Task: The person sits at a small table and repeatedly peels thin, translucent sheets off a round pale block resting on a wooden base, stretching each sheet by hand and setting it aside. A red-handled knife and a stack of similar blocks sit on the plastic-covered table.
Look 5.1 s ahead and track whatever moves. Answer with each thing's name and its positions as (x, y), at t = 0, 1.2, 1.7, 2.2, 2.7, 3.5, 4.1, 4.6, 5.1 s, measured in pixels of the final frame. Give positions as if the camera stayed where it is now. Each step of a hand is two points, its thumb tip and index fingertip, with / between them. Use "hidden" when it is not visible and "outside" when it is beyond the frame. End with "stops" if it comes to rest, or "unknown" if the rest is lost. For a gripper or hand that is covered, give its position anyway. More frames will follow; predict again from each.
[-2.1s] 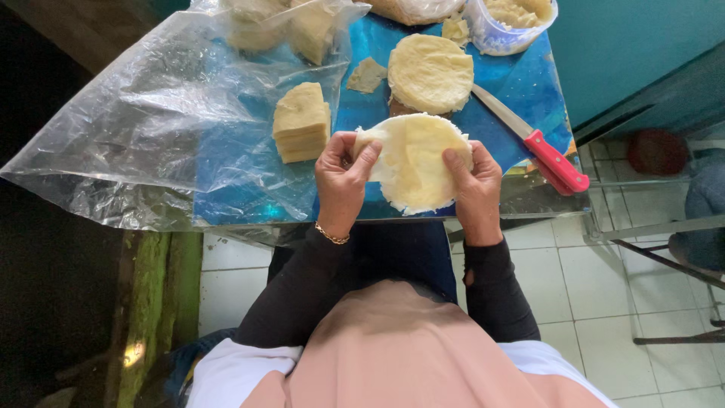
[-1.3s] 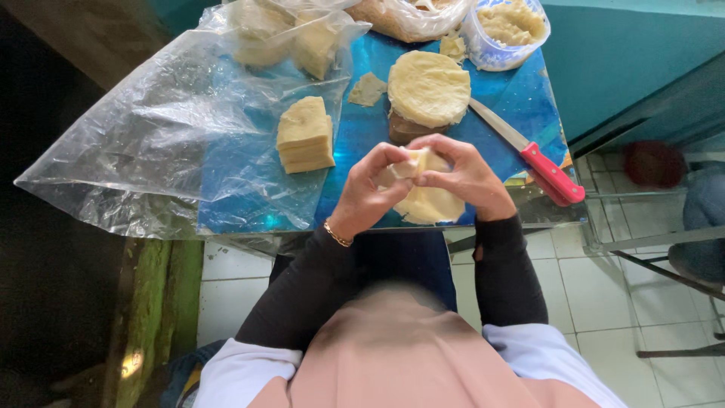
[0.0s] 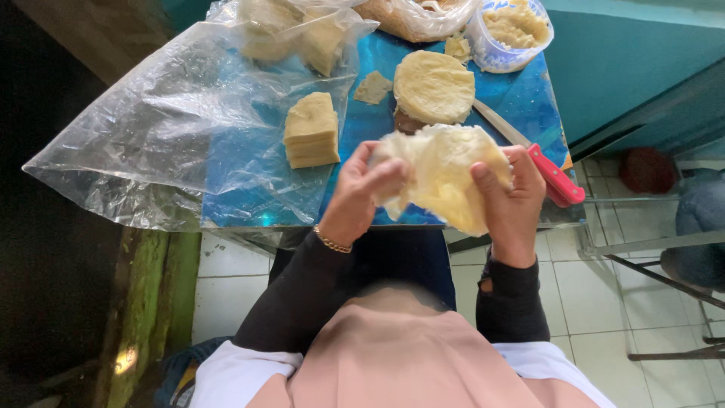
round pale pastry sheet: (459, 176) (427, 157) (410, 164) stops
torn translucent pastry sheet: (402, 168) (386, 183) (435, 194) (430, 202) (430, 208) (427, 211) (424, 189) (433, 204) (455, 220)
left hand: (395, 164)/(392, 150) (375, 171)/(398, 161) (414, 213)/(420, 193) (424, 213)/(434, 191) (423, 208)/(426, 197) (416, 212)/(421, 196) (415, 188)/(431, 178) (432, 196)/(445, 196) (425, 211)/(446, 199)
right hand: (474, 163)/(485, 161) (443, 136)/(450, 129) (462, 183)/(464, 175) (479, 182)/(473, 182) (450, 207)/(459, 185) (451, 211)/(461, 186) (407, 248)/(411, 226) (465, 199)/(464, 191) (493, 199)/(479, 191)

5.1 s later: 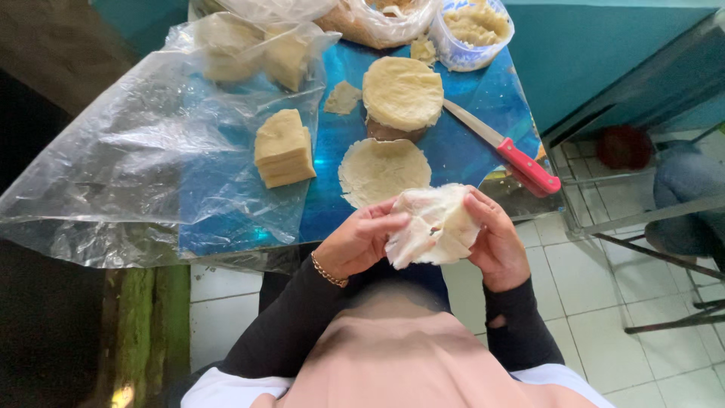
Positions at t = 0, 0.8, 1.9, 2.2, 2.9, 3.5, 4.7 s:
red-handled knife: (501, 144) (501, 144) (517, 128) (522, 179) (501, 177) (545, 234) (514, 132)
torn translucent pastry sheet: (434, 224) (477, 168) (473, 164) (473, 164) (473, 164) (473, 164) (483, 156)
left hand: (403, 219)/(423, 204) (450, 176)/(458, 132) (437, 170)/(454, 162) (452, 124)/(472, 120) (451, 149)/(476, 140) (453, 148)/(480, 130) (484, 133)/(493, 117)
right hand: (469, 200)/(455, 193) (494, 143)/(495, 138) (523, 147)/(522, 127) (533, 200)/(531, 171) (513, 195)/(507, 163) (580, 268)/(559, 225) (472, 152)/(480, 124)

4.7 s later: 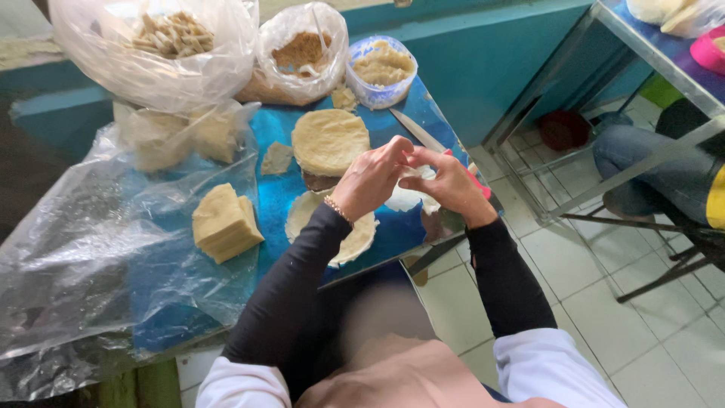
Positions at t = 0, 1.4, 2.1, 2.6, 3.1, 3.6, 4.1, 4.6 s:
torn translucent pastry sheet: (411, 186) (380, 196) (354, 202) (357, 191) (383, 263) (357, 268) (373, 270) (374, 257)
left hand: (404, 167)/(407, 152) (377, 188)/(371, 185) (343, 202)/(341, 199) (339, 189)/(341, 183) (340, 264)/(360, 253) (338, 262)/(370, 255) (365, 277)/(381, 261) (357, 266)/(370, 254)
right hand: (401, 184)/(403, 157) (373, 212)/(380, 172) (364, 197)/(360, 195) (372, 174)/(366, 181) (409, 231)/(397, 236) (371, 287)/(369, 259) (394, 247)/(390, 245) (393, 240)/(390, 235)

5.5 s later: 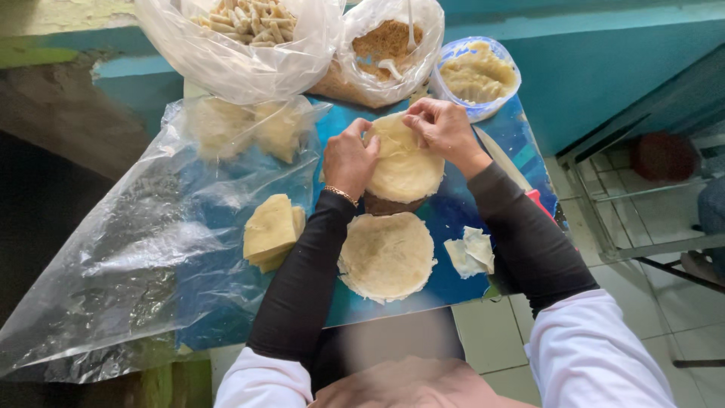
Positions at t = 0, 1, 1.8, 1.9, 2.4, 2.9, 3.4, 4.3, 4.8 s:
red-handled knife: (526, 187) (526, 187) (526, 187) (526, 187) (526, 187) (536, 216) (527, 274) (529, 215) (514, 214)
small pastry sheet scrap: (470, 252) (470, 252) (481, 227) (481, 226) (482, 219) (483, 225) stops
small pastry sheet scrap: hidden hidden hidden hidden hidden hidden (459, 239) (459, 239) (436, 248)
left hand: (379, 136)/(369, 127) (400, 162)/(398, 161) (457, 234)/(454, 214) (458, 232)/(459, 210) (454, 239)/(464, 233) (439, 233)/(456, 226) (453, 226)/(473, 220) (437, 229)/(441, 221) (434, 250)/(442, 219)
right hand: (406, 120)/(408, 119) (470, 216)/(474, 208) (509, 222)/(505, 214) (506, 221)/(502, 213) (493, 211)/(505, 204) (550, 242)/(549, 217) (537, 300)/(524, 264) (528, 237)/(531, 216) (480, 202)/(490, 198)

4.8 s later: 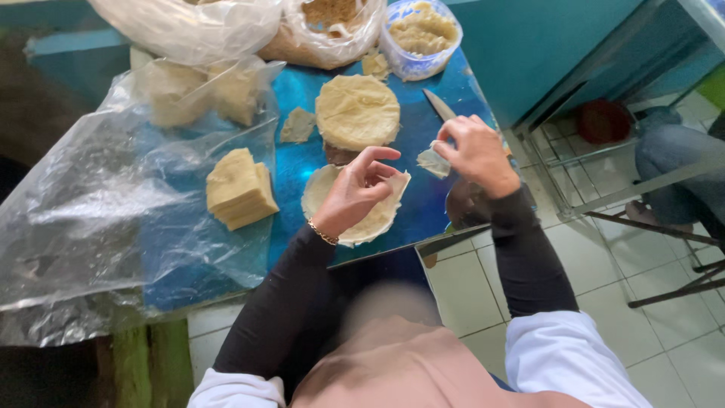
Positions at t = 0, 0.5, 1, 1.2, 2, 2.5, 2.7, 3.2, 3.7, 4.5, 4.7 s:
round pale pastry sheet: (350, 204) (350, 204) (350, 204) (350, 204) (350, 204) (350, 204) (350, 204) (340, 202) (345, 232) (347, 215) (346, 210)
small pastry sheet scrap: (434, 162) (360, 201) (338, 231) (339, 230) (322, 210) (283, 149) (287, 131) stops
small pastry sheet scrap: (395, 186) (336, 218) (336, 230) (340, 229) (326, 209) (286, 151) (289, 133) stops
left hand: (393, 186)/(398, 158) (334, 223)/(325, 189) (329, 223)/(317, 191) (328, 233)/(320, 189) (295, 239)/(303, 195) (280, 233)/(281, 215) (307, 255)/(313, 241) (341, 284)/(346, 269) (328, 259)/(328, 257) (317, 224)/(321, 215) (314, 226)/(319, 220)
right hand: (434, 145)/(442, 140) (373, 198)/(375, 190) (348, 224)/(352, 218) (356, 226)/(360, 214) (315, 233)/(303, 219) (282, 137)/(283, 129) (286, 116)/(284, 106) (355, 239)/(354, 234) (365, 265)/(362, 259) (353, 177)/(352, 162) (336, 214)/(339, 206)

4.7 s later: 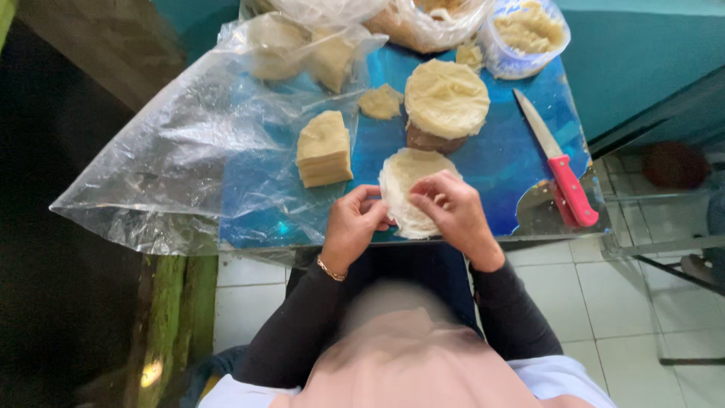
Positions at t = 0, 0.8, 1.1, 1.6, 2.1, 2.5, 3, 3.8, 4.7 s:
left hand: (383, 200)/(388, 196) (390, 208)/(390, 195) (392, 210)/(390, 196) (381, 173)/(379, 167) (395, 182)/(396, 166) (392, 181)/(394, 166) (383, 181)/(378, 173) (398, 181)/(392, 180) (401, 185)/(397, 183)
right hand: (415, 191)/(418, 185) (403, 216)/(403, 207) (401, 213)/(404, 207) (404, 202)/(407, 197) (408, 191)/(410, 190) (408, 190)/(415, 190) (405, 195)/(406, 191) (405, 191)/(411, 189) (423, 188)/(430, 187)

